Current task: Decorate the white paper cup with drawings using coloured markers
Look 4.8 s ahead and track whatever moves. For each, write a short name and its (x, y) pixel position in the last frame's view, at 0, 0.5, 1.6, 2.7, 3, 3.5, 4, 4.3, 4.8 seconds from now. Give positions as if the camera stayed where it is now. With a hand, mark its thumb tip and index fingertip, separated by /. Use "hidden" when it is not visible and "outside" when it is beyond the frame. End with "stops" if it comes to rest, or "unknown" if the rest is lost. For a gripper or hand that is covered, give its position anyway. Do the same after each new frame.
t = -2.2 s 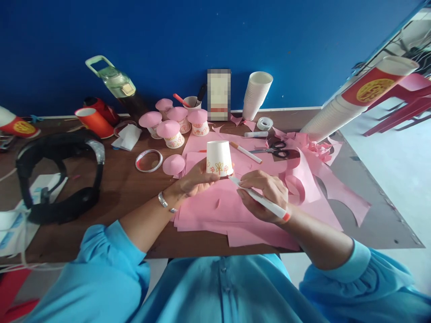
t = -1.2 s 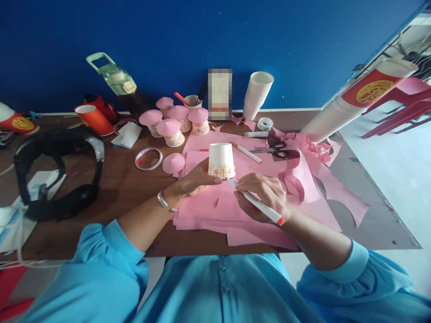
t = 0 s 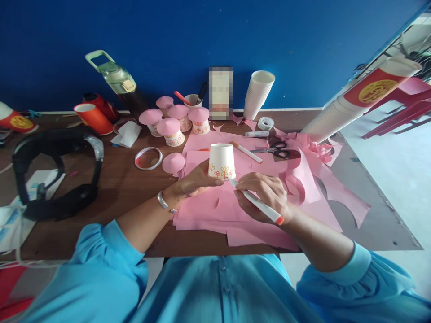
white marker with red-orange end: (258, 203) (260, 202) (262, 200) (265, 199) (262, 197) (264, 194) (255, 197) (261, 199) (257, 198)
left hand: (227, 183)/(231, 172) (226, 181)/(232, 171) (223, 179)/(230, 167) (222, 178)/(229, 163) (223, 179)/(228, 166) (221, 175)/(227, 158) (226, 181)/(231, 163) (223, 179)/(230, 166) (227, 180)/(231, 168)
right hand: (240, 188)/(236, 190) (242, 186)/(237, 188) (243, 184)/(240, 189) (244, 184)/(242, 188) (243, 183)/(240, 187) (245, 181)/(243, 179) (238, 185)/(236, 182) (242, 185)/(240, 187) (238, 186)/(236, 188)

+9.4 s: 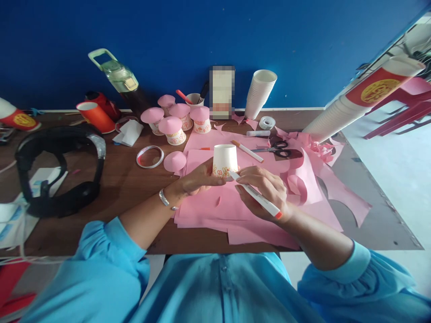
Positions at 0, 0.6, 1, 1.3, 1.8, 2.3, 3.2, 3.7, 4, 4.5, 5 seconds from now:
white marker with red-orange end: (257, 196) (257, 199) (259, 199) (260, 200) (262, 200) (261, 198) (263, 198) (263, 198) (263, 197) (263, 185) (247, 184)
left hand: (230, 183)/(238, 166) (230, 181)/(236, 169) (230, 181)/(234, 170) (230, 181)/(234, 170) (227, 179)/(232, 166) (225, 177)/(231, 166) (224, 179)/(228, 166) (224, 180)/(230, 166) (224, 179)/(229, 166) (222, 174)/(228, 157) (225, 177)/(231, 164)
right hand: (240, 185)/(236, 184) (239, 185)/(237, 189) (242, 184)/(239, 188) (242, 185)/(239, 190) (243, 186)/(240, 190) (242, 184)/(239, 187) (243, 184)/(240, 187) (243, 184)/(241, 189) (243, 183)/(241, 188) (248, 176)/(245, 169) (240, 181)/(233, 171)

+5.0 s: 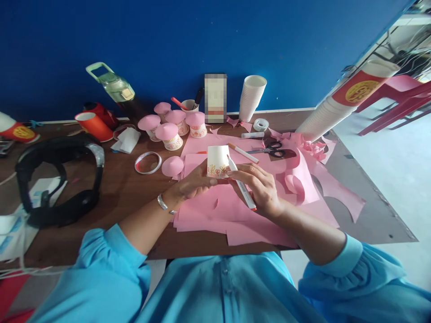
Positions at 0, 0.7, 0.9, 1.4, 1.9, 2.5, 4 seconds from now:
white marker with red-orange end: (242, 185) (244, 183) (252, 185) (259, 194) (254, 197) (252, 197) (258, 198)
left hand: (221, 180)/(226, 166) (232, 187)/(228, 160) (231, 183)/(226, 159) (225, 179)/(225, 166) (228, 178)/(231, 158) (225, 180)/(226, 165) (224, 180)/(227, 168)
right hand: (236, 182)/(228, 173) (239, 180)/(230, 171) (240, 182)/(234, 172) (243, 182)/(241, 185) (238, 186)/(236, 190) stops

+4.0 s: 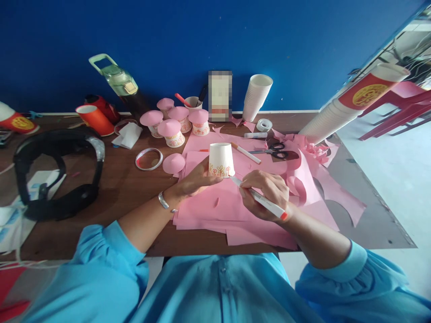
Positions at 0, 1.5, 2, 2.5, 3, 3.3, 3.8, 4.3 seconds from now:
white marker with red-orange end: (261, 199) (251, 190) (257, 196) (253, 197) (257, 198) (260, 197) (257, 198) (260, 197)
left hand: (226, 179)/(229, 167) (224, 177)/(230, 160) (226, 180)/(231, 158) (227, 180)/(232, 160) (225, 179)/(228, 167) (222, 176)/(229, 164) (227, 177)/(232, 167) (227, 177)/(231, 168)
right hand: (244, 185)/(242, 191) (237, 183)/(233, 175) (240, 186)/(234, 181) (238, 186)/(230, 185) (240, 187)/(235, 188) stops

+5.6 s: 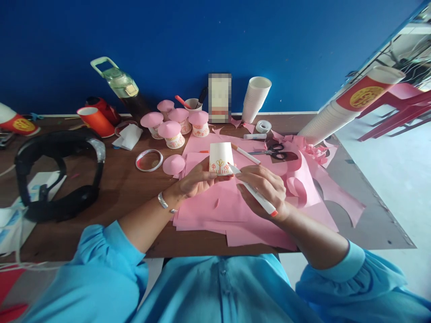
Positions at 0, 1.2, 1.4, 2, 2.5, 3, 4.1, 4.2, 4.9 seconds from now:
right hand: (240, 184)/(235, 176) (238, 187)/(233, 185) (238, 186)/(232, 185) (238, 186)/(233, 186) (240, 186)/(235, 185) (239, 187)/(235, 185) (241, 186)/(234, 185) (241, 186)/(236, 186) (245, 181)/(238, 179)

